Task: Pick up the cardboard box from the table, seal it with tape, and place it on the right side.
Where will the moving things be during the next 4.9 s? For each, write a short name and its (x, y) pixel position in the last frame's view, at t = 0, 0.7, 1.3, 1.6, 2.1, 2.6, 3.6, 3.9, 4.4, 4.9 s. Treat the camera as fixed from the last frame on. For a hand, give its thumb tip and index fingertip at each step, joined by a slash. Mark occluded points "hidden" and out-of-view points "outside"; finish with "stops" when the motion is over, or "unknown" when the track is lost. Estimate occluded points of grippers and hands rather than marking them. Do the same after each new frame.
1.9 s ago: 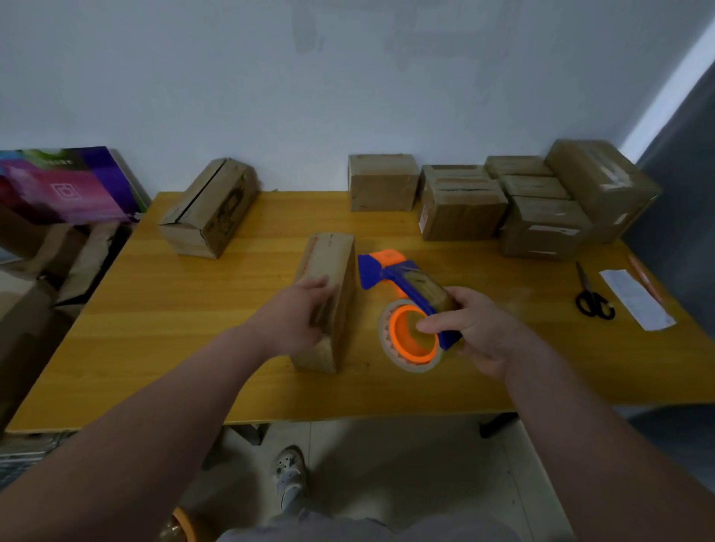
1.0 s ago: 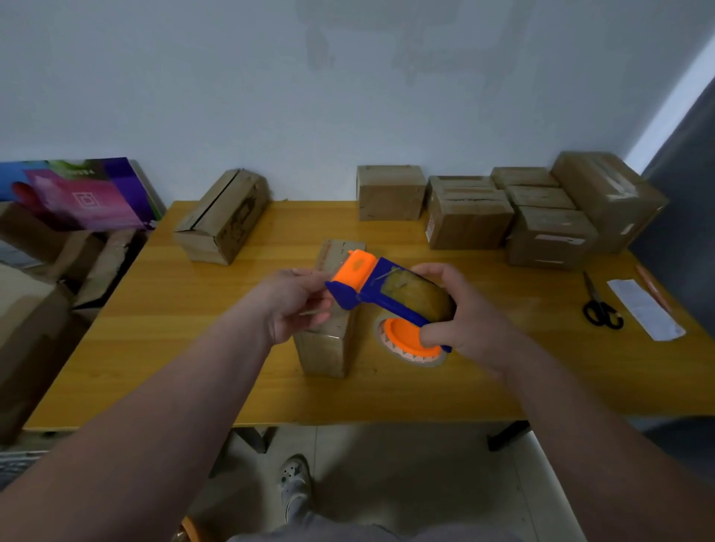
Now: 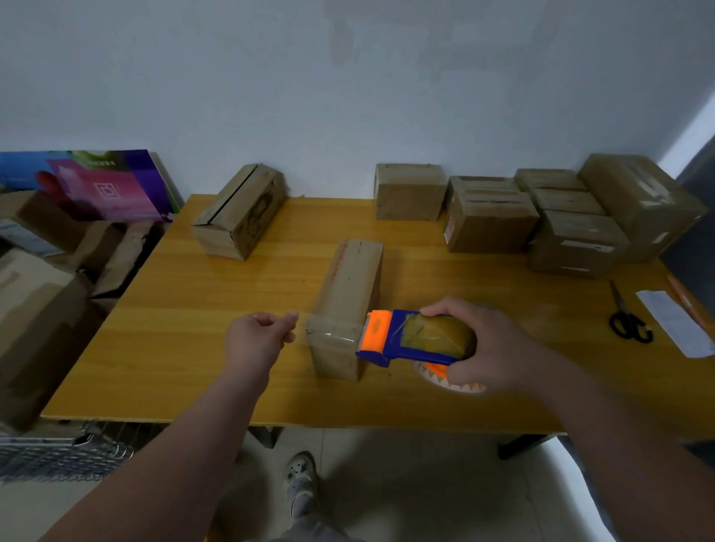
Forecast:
cardboard box with red print: (345, 306) (345, 306) (345, 306) (352, 300) (356, 296) (359, 300) (356, 302) (357, 302) (329, 304) (343, 345)
orange and blue tape dispenser: (422, 342) (410, 343) (413, 347) (412, 347) (426, 343) (449, 350) (443, 357) (445, 364) (457, 382) (446, 386)
left hand: (296, 308)/(293, 327) (304, 320)/(306, 341) (315, 352)/(318, 352) (338, 362)/(332, 297) (351, 375)/(365, 304) (349, 375)/(366, 307) (339, 358)/(365, 304) (338, 333)/(367, 298) (320, 232)/(340, 230) (356, 272)/(375, 246)
right hand: (432, 376)/(416, 312) (416, 379)/(408, 319) (417, 378)/(410, 318) (414, 378)/(409, 319) (421, 374)/(415, 313) (455, 381)/(429, 322) (423, 361)/(430, 326) (461, 385)/(448, 356) (437, 356)/(434, 339) (398, 309)/(397, 292)

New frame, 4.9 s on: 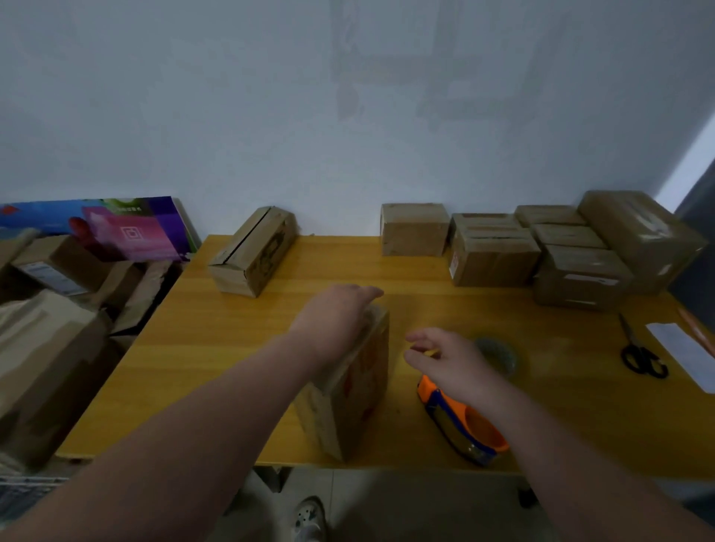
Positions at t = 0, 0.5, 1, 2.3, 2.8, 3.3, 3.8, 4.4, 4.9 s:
left hand: (362, 310)/(380, 285) (365, 348)/(370, 319) (362, 367)/(369, 336) (362, 336)/(357, 341) (366, 340)/(365, 298) (367, 337)/(373, 304) (369, 336)/(372, 322) (356, 351)/(361, 339) (357, 355)/(361, 345)
right hand: (403, 345)/(402, 329) (394, 338)/(398, 321) (378, 337)/(391, 337) (374, 330)/(375, 303) (373, 330)/(380, 299) (375, 330)/(381, 299) (374, 330)/(379, 296) (384, 365)/(408, 291) (369, 388)/(369, 296)

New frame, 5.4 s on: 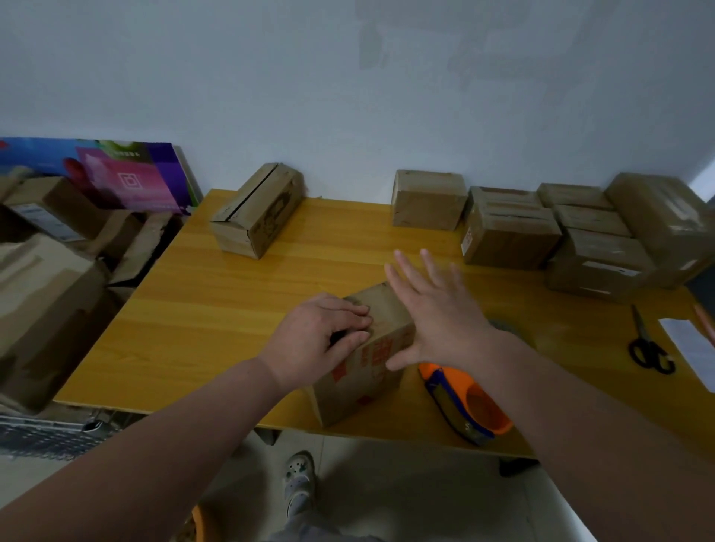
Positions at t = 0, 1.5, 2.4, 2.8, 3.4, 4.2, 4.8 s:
cardboard box with red print: (362, 355) (363, 335) (377, 325) stops
orange and blue tape dispenser: (465, 402) (480, 346) (470, 325) (465, 324) (446, 348) (478, 370) (450, 378)
left hand: (369, 332)/(370, 324) (309, 339)/(323, 290) (364, 357)/(372, 315) (359, 272)/(363, 286) (357, 319)/(359, 319) (324, 317)/(318, 335) (327, 330)/(325, 351)
right hand: (383, 365)/(384, 262) (496, 328)/(492, 320) (449, 339)/(480, 295) (463, 355)/(473, 291) (455, 384)/(443, 303) (495, 406)/(478, 339) (448, 414)/(451, 349)

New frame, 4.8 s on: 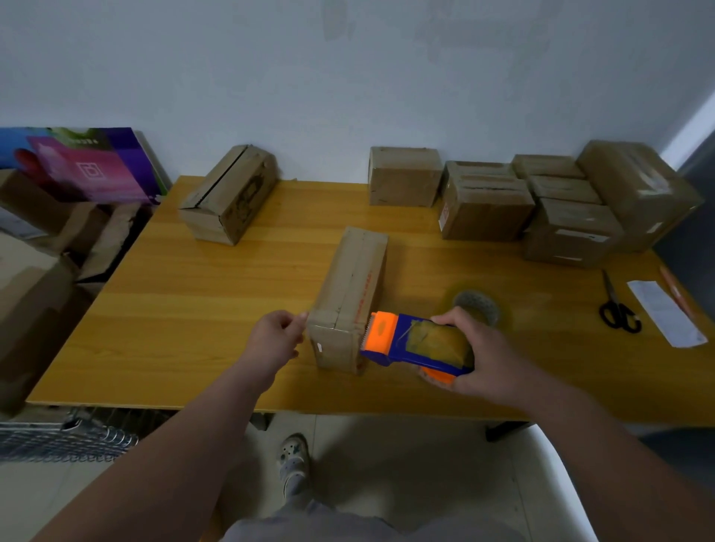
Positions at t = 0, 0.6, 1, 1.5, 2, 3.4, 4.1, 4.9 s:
cardboard box with red print: (349, 297) (349, 297) (349, 297) (354, 292) (357, 294) (355, 295) (311, 321) (349, 340)
orange and blue tape dispenser: (422, 346) (418, 348) (406, 354) (405, 359) (437, 373) (434, 361) (449, 374) (427, 375)
left hand: (304, 310)/(303, 331) (306, 318)/(306, 327) (307, 314)/(301, 291) (338, 365)/(358, 301) (335, 368)/(359, 301) (324, 328)/(353, 296) (336, 242)/(349, 251) (351, 314)/(358, 311)
right hand: (425, 383)/(426, 320) (421, 386)/(426, 324) (406, 388)/(416, 327) (406, 398)/(412, 333) (449, 406)/(429, 337) (448, 380)/(436, 348) (425, 353)/(425, 329) (409, 326)/(401, 313)

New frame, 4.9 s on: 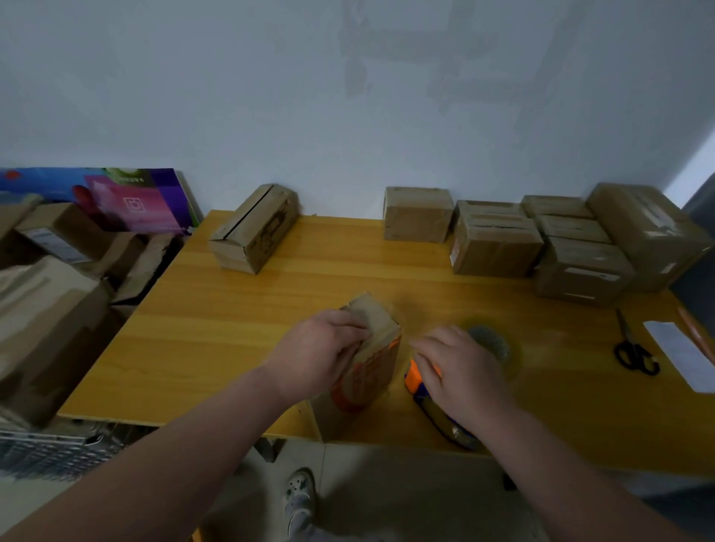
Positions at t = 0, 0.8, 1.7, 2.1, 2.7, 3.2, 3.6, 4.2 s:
cardboard box with red print: (357, 367) (358, 365) (351, 364) (343, 363) (348, 361) (357, 360) (357, 366) (353, 366)
left hand: (360, 342)/(367, 340) (362, 345)/(369, 347) (354, 334)/(348, 318) (362, 341)/(361, 287) (362, 335)/(376, 297) (361, 344)/(364, 342) stops
right hand: (415, 356)/(408, 344) (395, 337)/(388, 323) (376, 305)/(368, 295) (377, 306)/(377, 276) (391, 306)/(400, 279) (367, 355)/(390, 294) (368, 374)/(369, 291) (376, 360)/(364, 279)

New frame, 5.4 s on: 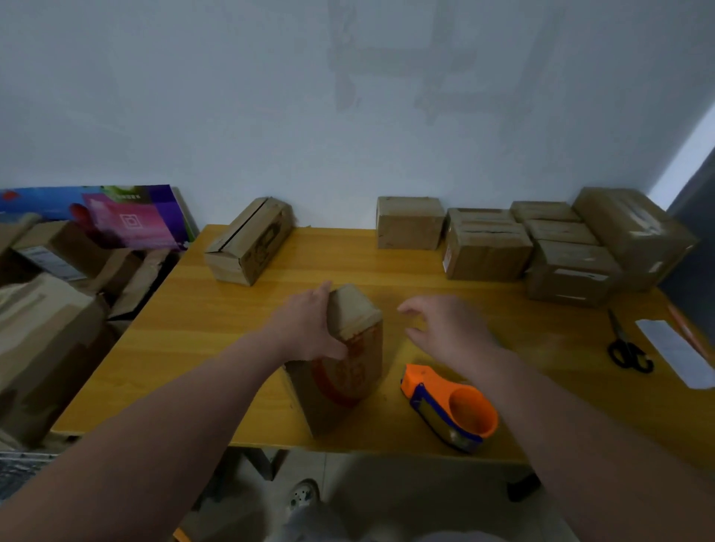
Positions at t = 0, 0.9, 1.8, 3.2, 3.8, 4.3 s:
cardboard box with red print: (338, 360) (395, 238) (411, 241) stops
orange and blue tape dispenser: (450, 408) (450, 408) (450, 408) (446, 356) (333, 333) (341, 336)
long cardboard box with black print: (250, 240) (250, 240) (256, 232) (313, 357) (298, 360) (276, 356)
left hand: (350, 349)/(329, 274) (365, 253)/(356, 216) (261, 256)/(229, 232) (268, 391)/(290, 347) (249, 357)/(286, 339) (248, 315)/(257, 319)
right hand: (404, 327)/(394, 304) (414, 250)/(418, 210) (371, 256)/(374, 251) (452, 353)/(454, 348) (295, 316)/(322, 297) (297, 329)/(322, 302)

